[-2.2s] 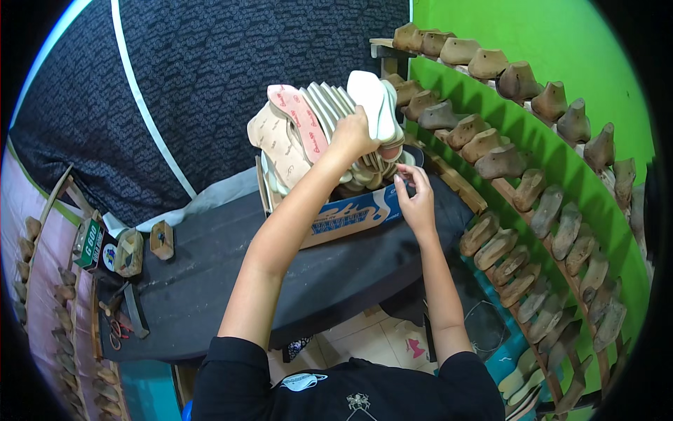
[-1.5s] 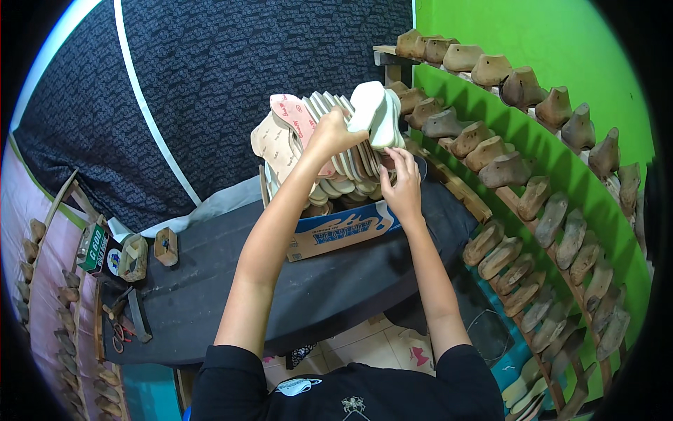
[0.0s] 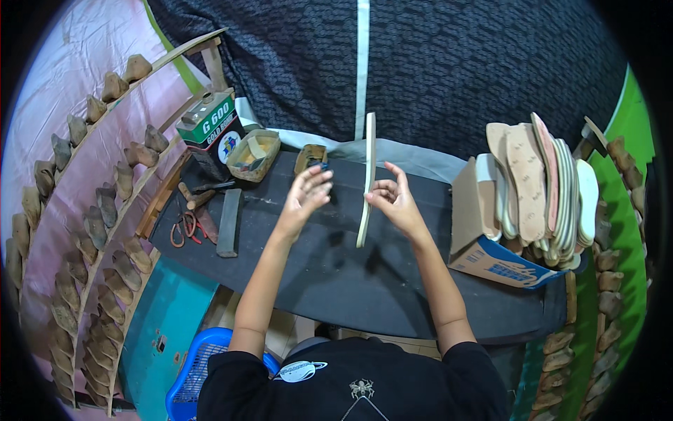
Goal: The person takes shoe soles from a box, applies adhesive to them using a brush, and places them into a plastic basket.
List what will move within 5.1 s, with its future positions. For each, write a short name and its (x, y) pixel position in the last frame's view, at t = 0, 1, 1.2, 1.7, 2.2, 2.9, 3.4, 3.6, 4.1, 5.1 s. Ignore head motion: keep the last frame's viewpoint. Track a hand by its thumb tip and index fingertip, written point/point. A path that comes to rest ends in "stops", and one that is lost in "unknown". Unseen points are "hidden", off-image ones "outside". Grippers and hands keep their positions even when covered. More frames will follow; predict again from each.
tan shoe sole with white underside: (369, 179) (326, 247) stops
blue-handled glue brush: (321, 165) (321, 165) (321, 165) (320, 163) (321, 164) (331, 166) (305, 227) (301, 232) (301, 237) (330, 238)
left hand: (324, 192)/(320, 168) (282, 230)/(278, 223) stops
right hand: (368, 196)/(386, 165) (328, 217)/(326, 190) (327, 180)/(334, 154) (320, 167)/(323, 161) (322, 166)/(324, 161) (351, 158)/(346, 160) (311, 228)/(313, 225) (306, 237)/(306, 232) (306, 242)/(308, 237) (335, 238)/(340, 238)

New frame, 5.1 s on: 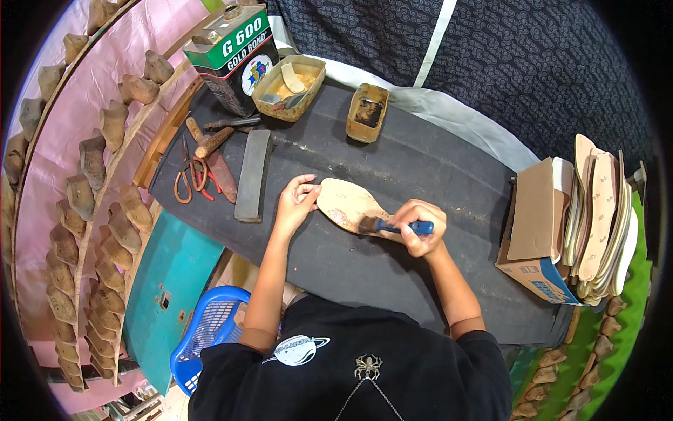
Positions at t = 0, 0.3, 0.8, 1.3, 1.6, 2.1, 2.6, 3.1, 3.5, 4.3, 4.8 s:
blue-handled glue brush: (395, 226) (373, 220) (371, 211) (377, 210) (405, 216) (387, 210) (380, 204) (386, 204) (415, 212) (400, 198) (415, 199)
right hand: (400, 225)/(405, 226) (383, 224)/(385, 223) (382, 220)/(382, 214) (388, 214)/(388, 210) (412, 210)/(413, 212) (398, 212)/(398, 212) (392, 206)/(391, 206) (401, 204)/(400, 203) (424, 198)/(424, 206) (414, 190)/(413, 193) (428, 186)/(423, 194)

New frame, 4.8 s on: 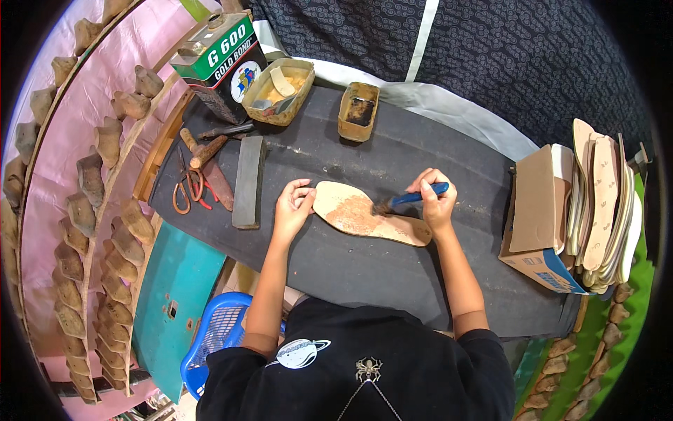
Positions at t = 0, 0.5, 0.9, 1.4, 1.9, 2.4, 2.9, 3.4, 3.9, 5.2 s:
tan shoe sole with white underside: (368, 217) (368, 218) (368, 218) (369, 218) (369, 220) (369, 218) (367, 217) (369, 216) (369, 214) (360, 188)
blue-handled glue brush: (410, 197) (410, 199) (399, 191) (392, 191) (396, 191) (415, 179) (368, 102) (368, 109) (377, 102) (405, 190)
right hand: (422, 183)/(419, 190) (419, 182)/(420, 192) (412, 175)/(409, 183) (404, 181)/(404, 186) (401, 178)/(404, 184) (432, 158)/(427, 168) (366, 98)/(375, 96) (363, 105)/(374, 106) (376, 97)/(383, 99) (430, 186)/(425, 187)

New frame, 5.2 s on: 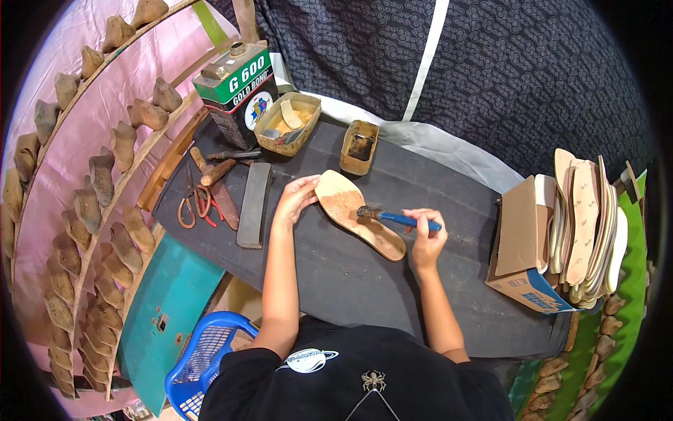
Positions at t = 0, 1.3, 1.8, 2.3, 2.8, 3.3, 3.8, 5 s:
blue-handled glue brush: (399, 219) (387, 249) (384, 247) (384, 242) (388, 237) (393, 233) (408, 234) (415, 235)
right hand: (421, 215)/(416, 217) (394, 256)/(398, 253) (391, 255)/(395, 255) (393, 252)/(397, 250) (401, 243)/(403, 242) (407, 237)/(408, 237) (426, 235)/(423, 238) (430, 233)/(427, 237)

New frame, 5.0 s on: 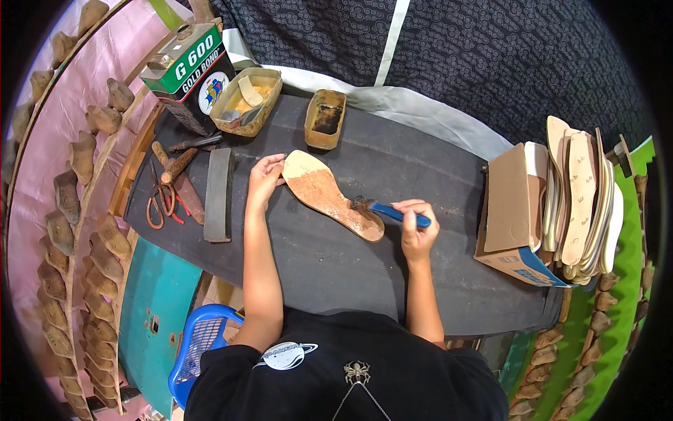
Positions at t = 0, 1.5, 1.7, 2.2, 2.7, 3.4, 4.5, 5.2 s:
blue-handled glue brush: (392, 213) (396, 244) (383, 239) (397, 238) (397, 235) (414, 238) (422, 234) (409, 228)
right hand: (408, 210)/(406, 214) (404, 235)/(405, 241) (396, 235)/(398, 239) (414, 229)/(410, 235) (419, 226)/(412, 233) (432, 229)/(425, 233) (443, 226)/(435, 229) (432, 222)/(425, 226)

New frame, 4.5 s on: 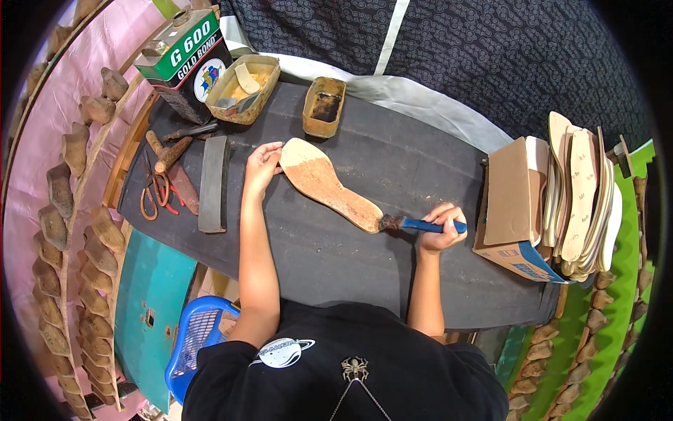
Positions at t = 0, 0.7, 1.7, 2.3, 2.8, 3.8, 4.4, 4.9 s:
tan shoe sole with white underside: (329, 189) (328, 188) (327, 189) (328, 187) (331, 184) (332, 181) (330, 180) (322, 211)
blue-handled glue brush: (423, 225) (409, 219) (409, 212) (419, 214) (364, 116) (337, 110) (339, 115) (336, 128)
left hand: (280, 149)/(282, 144) (280, 149)/(281, 145) (280, 149)/(281, 145) (279, 149)/(281, 143) (279, 148)/(282, 143) (281, 145)/(284, 140) (276, 145)/(276, 139) (251, 178)/(248, 163)
right hand: (444, 218)/(436, 221) (433, 214)/(425, 217) (435, 202)/(426, 210) (448, 192)/(437, 205) (395, 118)/(383, 118) (335, 109)/(341, 108) (335, 124)/(351, 104) (385, 131)/(382, 124)

